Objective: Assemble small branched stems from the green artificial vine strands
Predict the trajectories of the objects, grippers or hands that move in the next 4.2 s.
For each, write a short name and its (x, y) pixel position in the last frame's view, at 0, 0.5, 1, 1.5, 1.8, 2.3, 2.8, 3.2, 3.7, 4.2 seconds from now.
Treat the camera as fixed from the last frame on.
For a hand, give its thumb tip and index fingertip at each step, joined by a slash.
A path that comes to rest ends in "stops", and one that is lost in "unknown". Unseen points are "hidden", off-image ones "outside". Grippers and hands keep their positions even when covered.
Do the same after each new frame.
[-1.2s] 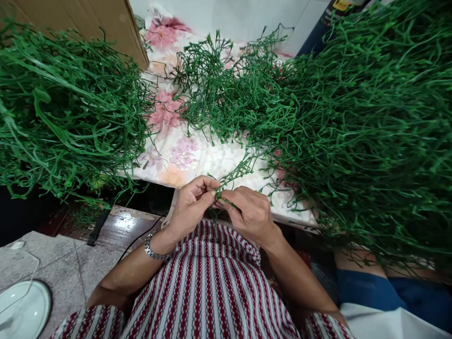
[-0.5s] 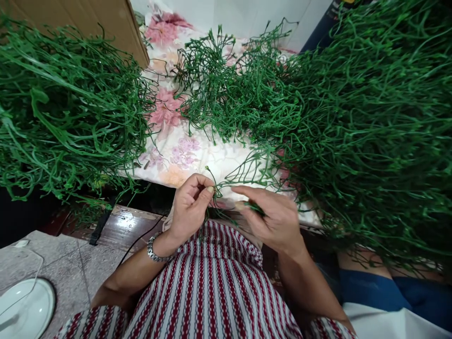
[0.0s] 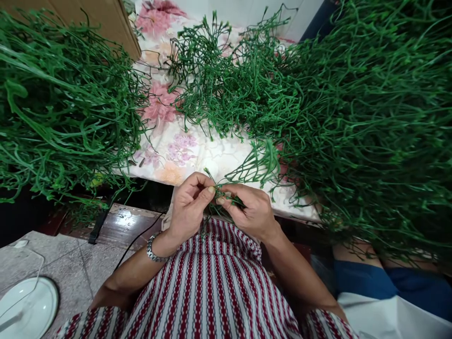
green branched artificial vine sprig: (242, 176) (259, 195) (244, 198) (244, 254) (246, 251) (251, 257) (256, 259) (168, 256) (214, 167) (237, 181)
small green stem piece: hidden hidden hidden hidden hidden hidden hidden (258, 230) (233, 194) hidden
left hand: (215, 186)/(212, 189) (220, 194)/(219, 196) (223, 219)/(212, 227) (211, 246)/(192, 241) (211, 244)/(196, 245) (212, 241)/(193, 243) (213, 265)/(189, 262) (185, 232)/(166, 245) (209, 194)/(210, 205) (218, 197)/(222, 197)
right hand: (220, 198)/(217, 189) (223, 200)/(219, 199) (227, 215)/(218, 214) (224, 242)/(234, 240) (223, 239)/(235, 239) (228, 237)/(237, 238) (221, 254)/(239, 252) (243, 234)/(260, 242) (227, 190)/(220, 192) (205, 209)/(204, 193)

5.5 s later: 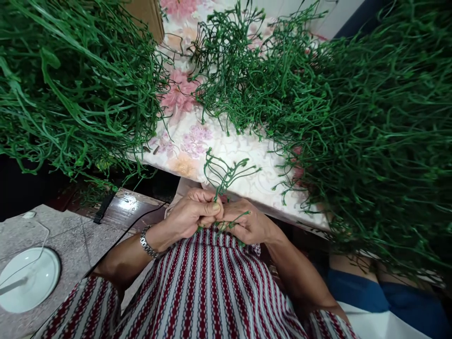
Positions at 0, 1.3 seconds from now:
green branched artificial vine sprig: (225, 177) (216, 171)
small green stem piece: (232, 224) (227, 207)
left hand: (226, 204)/(219, 216) (224, 207)/(215, 206)
right hand: (223, 222)/(220, 235) (229, 210)/(223, 208)

